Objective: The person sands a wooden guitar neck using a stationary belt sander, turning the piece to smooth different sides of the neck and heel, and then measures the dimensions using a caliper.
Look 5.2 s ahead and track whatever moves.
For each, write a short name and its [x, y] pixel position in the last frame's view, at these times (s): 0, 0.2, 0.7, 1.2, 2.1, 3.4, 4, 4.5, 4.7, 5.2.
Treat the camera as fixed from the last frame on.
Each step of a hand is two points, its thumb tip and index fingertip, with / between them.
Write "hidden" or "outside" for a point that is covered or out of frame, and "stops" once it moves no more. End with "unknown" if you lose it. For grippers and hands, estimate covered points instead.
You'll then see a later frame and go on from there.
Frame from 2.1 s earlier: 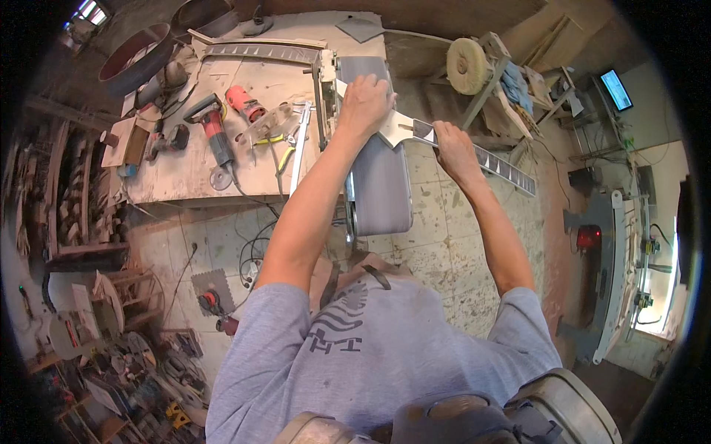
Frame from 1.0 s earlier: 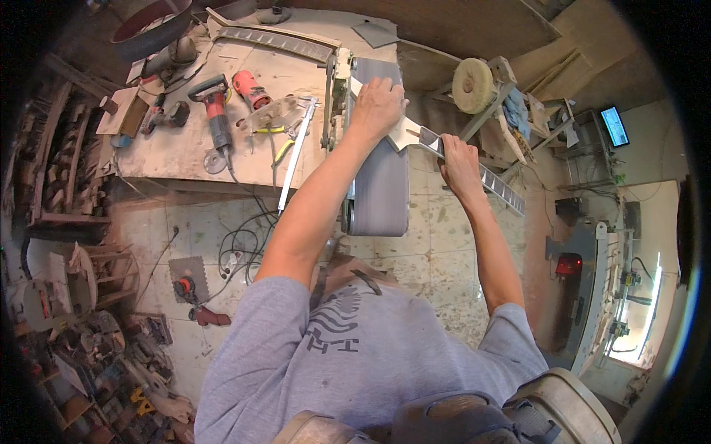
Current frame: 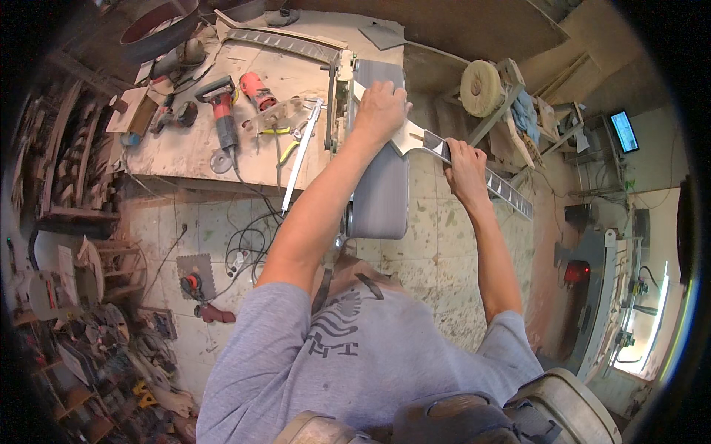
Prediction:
left hand: [410, 106]/[399, 100] [414, 109]/[404, 101] [413, 107]/[402, 100] [408, 109]/[395, 101] [424, 113]/[411, 104] [401, 87]/[390, 77] [402, 98]/[390, 89] [411, 105]/[401, 96] [418, 110]/[408, 101] [427, 113]/[417, 104]
right hand: [451, 166]/[448, 143] [454, 169]/[453, 145] [453, 168]/[452, 145] [450, 168]/[448, 146] [462, 173]/[460, 147] [451, 134]/[444, 116] [450, 153]/[446, 130] [450, 171]/[453, 145] [452, 183]/[456, 154] [457, 188]/[459, 156]

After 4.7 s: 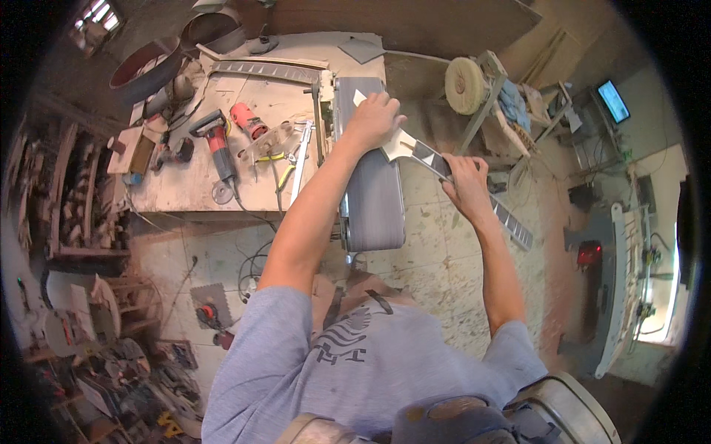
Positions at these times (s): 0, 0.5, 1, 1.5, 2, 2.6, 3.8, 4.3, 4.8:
right hand: [446, 185]/[446, 156] [452, 189]/[449, 157] [453, 178]/[447, 148] [449, 171]/[442, 142] [449, 170]/[442, 141] [450, 174]/[444, 144] [456, 176]/[448, 147] [448, 168]/[440, 141] [451, 180]/[446, 153]

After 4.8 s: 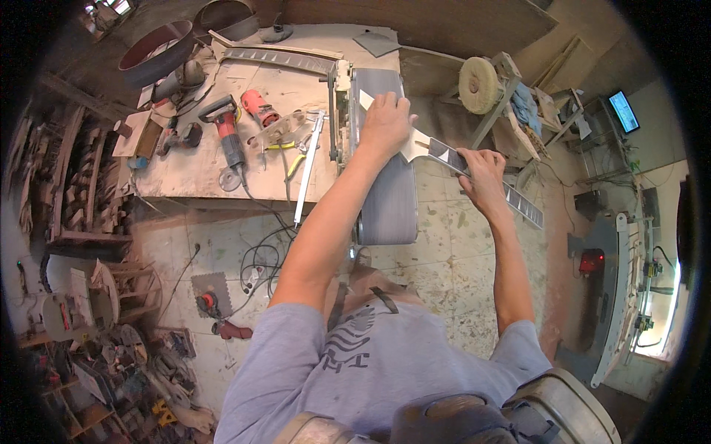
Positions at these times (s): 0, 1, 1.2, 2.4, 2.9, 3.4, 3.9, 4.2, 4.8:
left hand: [416, 117]/[402, 109] [411, 115]/[399, 107] [408, 116]/[395, 107] [412, 116]/[399, 108] [422, 117]/[408, 107] [424, 117]/[410, 109] [416, 117]/[403, 107] [413, 118]/[400, 109] [367, 100]/[356, 91]
right hand: [464, 178]/[461, 151] [463, 171]/[458, 145] [461, 170]/[457, 144] [464, 174]/[458, 145] [469, 177]/[463, 148] [470, 178]/[464, 149] [466, 179]/[459, 149] [464, 180]/[460, 152] [469, 217]/[465, 208]

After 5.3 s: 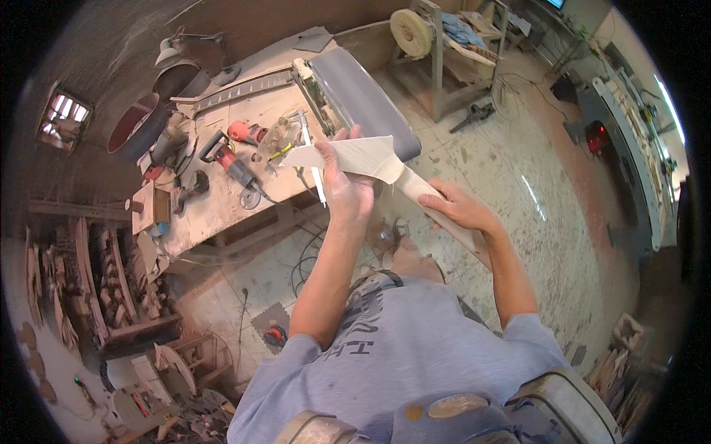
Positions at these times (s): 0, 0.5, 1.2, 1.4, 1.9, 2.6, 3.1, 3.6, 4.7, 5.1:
left hand: [313, 146]/[337, 133] [300, 196]/[327, 185] [348, 181]/[396, 173] [344, 169]/[388, 161] stops
right hand: [423, 196]/[426, 195] [447, 288]/[460, 253] [472, 240]/[487, 224] [465, 217]/[480, 203] [462, 220]/[482, 209] [428, 211]/[459, 195] [439, 216]/[470, 198] [438, 212]/[467, 194] [431, 206]/[459, 190] [430, 206]/[458, 191]

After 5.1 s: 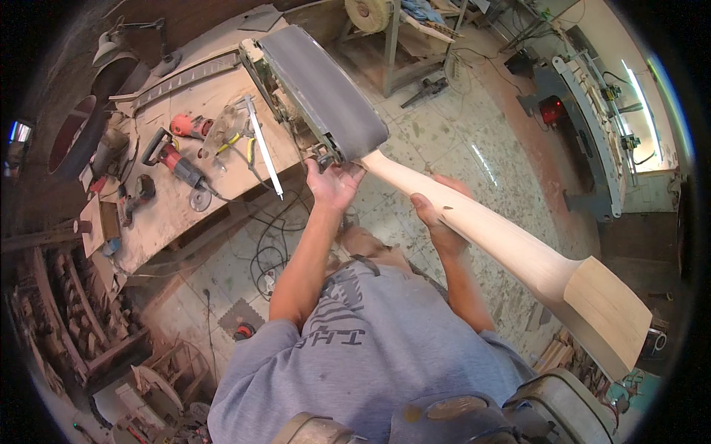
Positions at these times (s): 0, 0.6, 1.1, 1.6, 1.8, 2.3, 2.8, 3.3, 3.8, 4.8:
left hand: [303, 155]/[345, 146] [297, 177]/[323, 169] [310, 179]/[337, 170] [322, 150]/[346, 140] [322, 153]/[347, 143] [314, 156]/[341, 149] [319, 152]/[342, 145] [320, 152]/[343, 143] [321, 150]/[344, 140] [326, 178]/[354, 169]
right hand: [405, 197]/[433, 179] [430, 231]/[440, 206] [445, 245]/[456, 222] [410, 209]/[439, 193] [411, 210]/[441, 195] [404, 207]/[435, 191] [402, 200]/[432, 186] [403, 198]/[434, 183] [405, 191]/[433, 177] [444, 264]/[462, 240]

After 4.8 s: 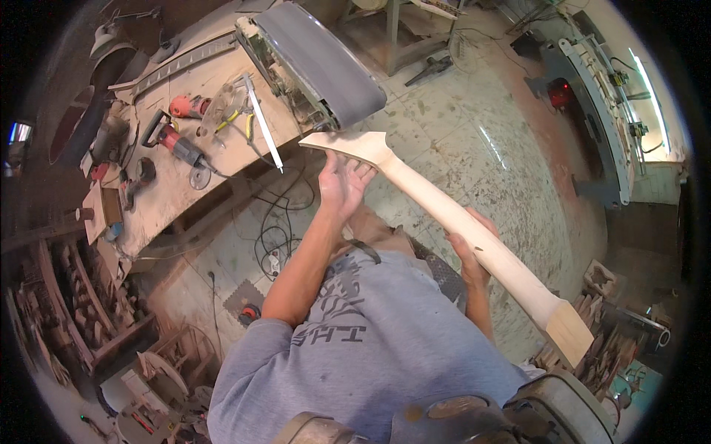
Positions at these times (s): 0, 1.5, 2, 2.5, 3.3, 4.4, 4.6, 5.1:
left hand: [326, 147]/[355, 139] [310, 124]/[344, 113] [304, 130]/[323, 125] [248, 184]/[269, 179] [319, 78]/[357, 77] [313, 27]/outside [311, 26]/outside [303, 27]/[299, 2]
right hand: [449, 235]/[468, 212] [405, 173]/[437, 156] [414, 190]/[426, 169] [406, 218]/[387, 206] [398, 163]/[394, 136] [385, 48]/[362, 23] [387, 45]/[363, 20] [386, 43]/[361, 19]

